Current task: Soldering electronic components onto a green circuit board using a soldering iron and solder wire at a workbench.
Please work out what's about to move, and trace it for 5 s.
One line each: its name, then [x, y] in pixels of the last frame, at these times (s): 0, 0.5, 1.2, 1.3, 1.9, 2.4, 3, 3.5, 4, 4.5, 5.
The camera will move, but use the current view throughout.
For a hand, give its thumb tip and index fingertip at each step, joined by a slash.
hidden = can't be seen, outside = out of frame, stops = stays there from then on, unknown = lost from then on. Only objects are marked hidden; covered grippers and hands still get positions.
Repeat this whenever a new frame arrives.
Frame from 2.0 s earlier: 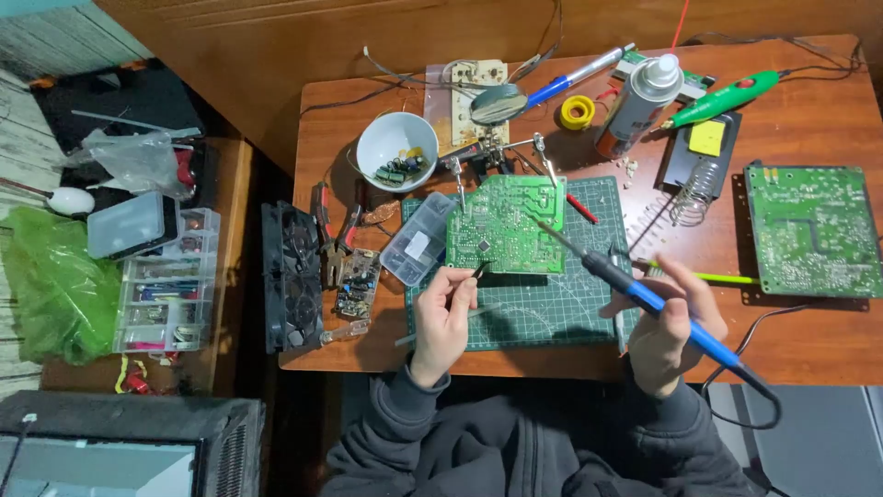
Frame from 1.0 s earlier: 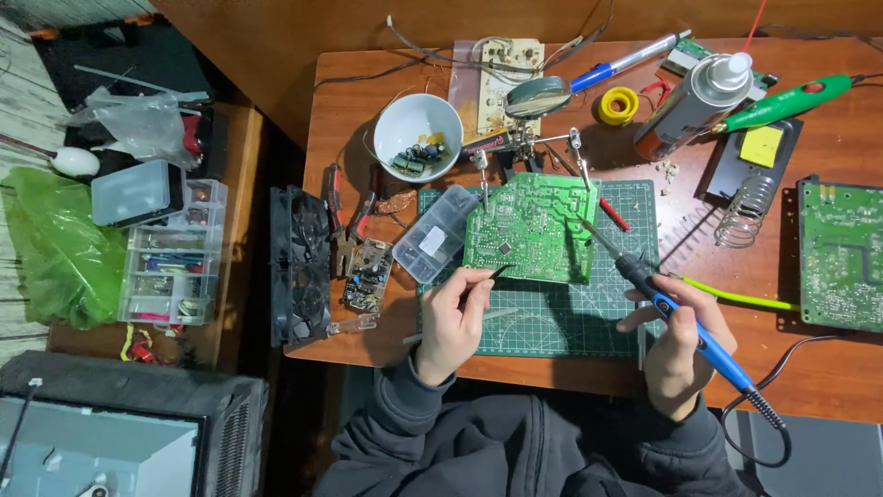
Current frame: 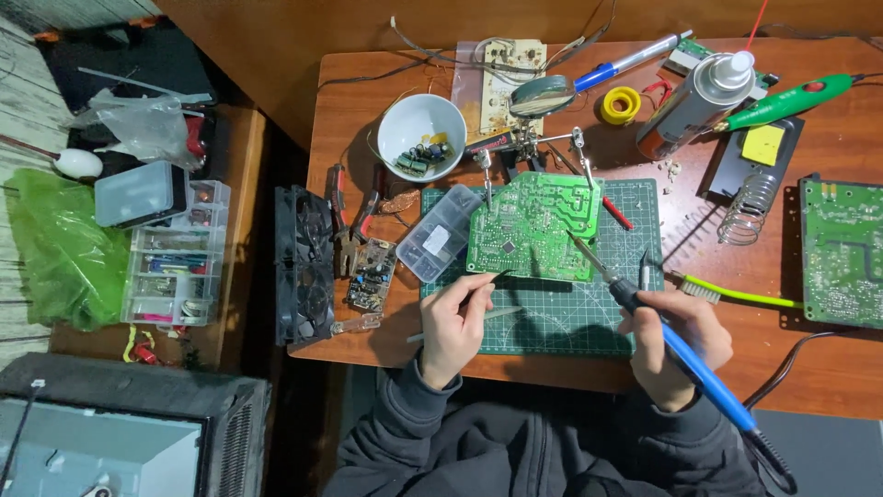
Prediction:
blue-handled soldering iron: [665, 331] [667, 354] [675, 348] [676, 348] [675, 349] [669, 348] [658, 354] [647, 355] stops
black curved tweezers: [491, 279] [495, 279] [508, 275] [510, 276] [520, 276] [516, 275] [515, 271] [518, 268] stops
left hand: [486, 289]/[493, 274] [490, 286]/[497, 275] [498, 285]/[506, 272] [502, 286]/[509, 274] [513, 284]/[518, 273] [507, 282]/[514, 270] [509, 279]/[512, 265] [512, 279]/[516, 262] [515, 278]/[515, 262] [517, 279]/[520, 268] [518, 277]/[521, 265]
right hand: [642, 311]/[643, 297] [647, 315]/[655, 339] [664, 319]/[660, 333] [664, 318]/[661, 329] [661, 316]/[657, 326] [652, 316]/[649, 318] [636, 319]/[635, 321] [621, 324]/[623, 320] stops

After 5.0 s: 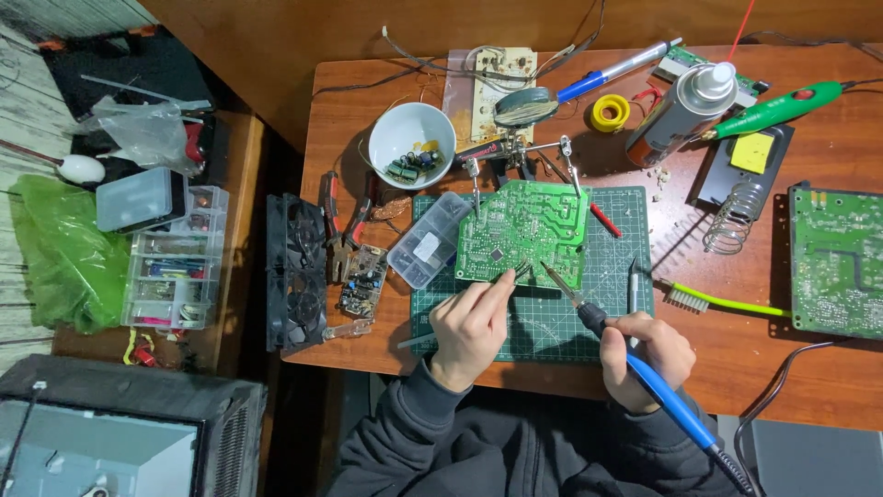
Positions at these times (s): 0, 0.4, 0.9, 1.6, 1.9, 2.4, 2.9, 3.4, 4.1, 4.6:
right hand: [609, 330]/[612, 328] [604, 328]/[608, 329] [596, 328]/[601, 326] [595, 326]/[600, 325] [593, 325]/[598, 324] [589, 326]/[596, 323] [590, 326]/[594, 322] [595, 328]/[600, 324] [591, 325]/[596, 322] [602, 327]/[605, 327]

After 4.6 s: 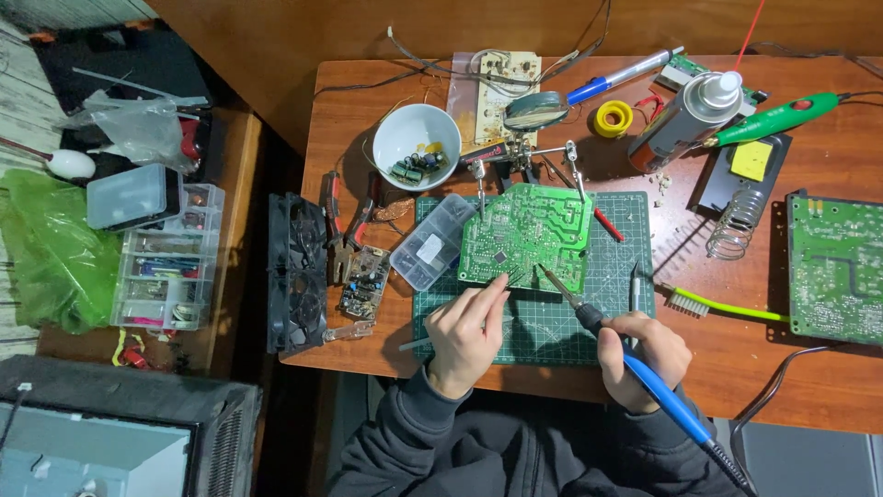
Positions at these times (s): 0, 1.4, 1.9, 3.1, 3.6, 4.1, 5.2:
black curved tweezers: [508, 282] [505, 300] stops
left hand: [503, 292]/[504, 275] [505, 305]/[506, 293] stops
right hand: [606, 330]/[608, 330] [589, 333]/[596, 325] stops

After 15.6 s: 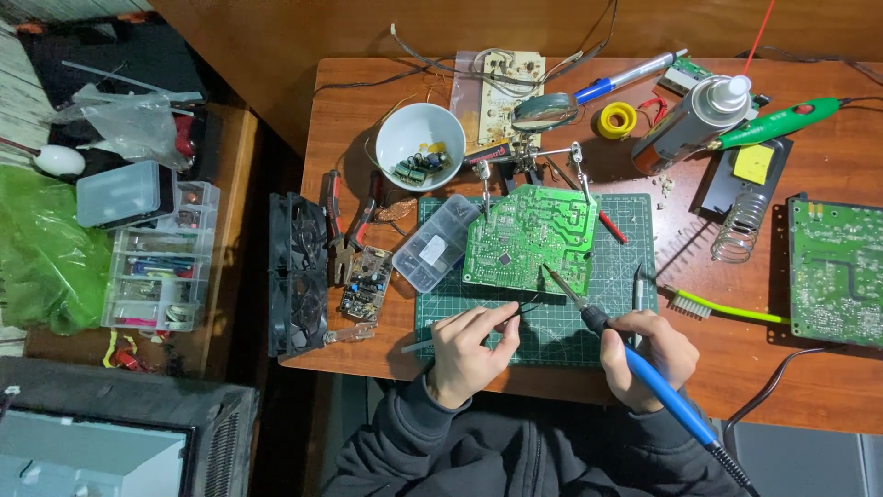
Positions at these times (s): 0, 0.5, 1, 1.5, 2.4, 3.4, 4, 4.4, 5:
right hand: [609, 330]/[612, 326] [611, 329]/[614, 325] [622, 328]/[630, 327] [614, 327]/[624, 335] [614, 328]/[623, 334] stops

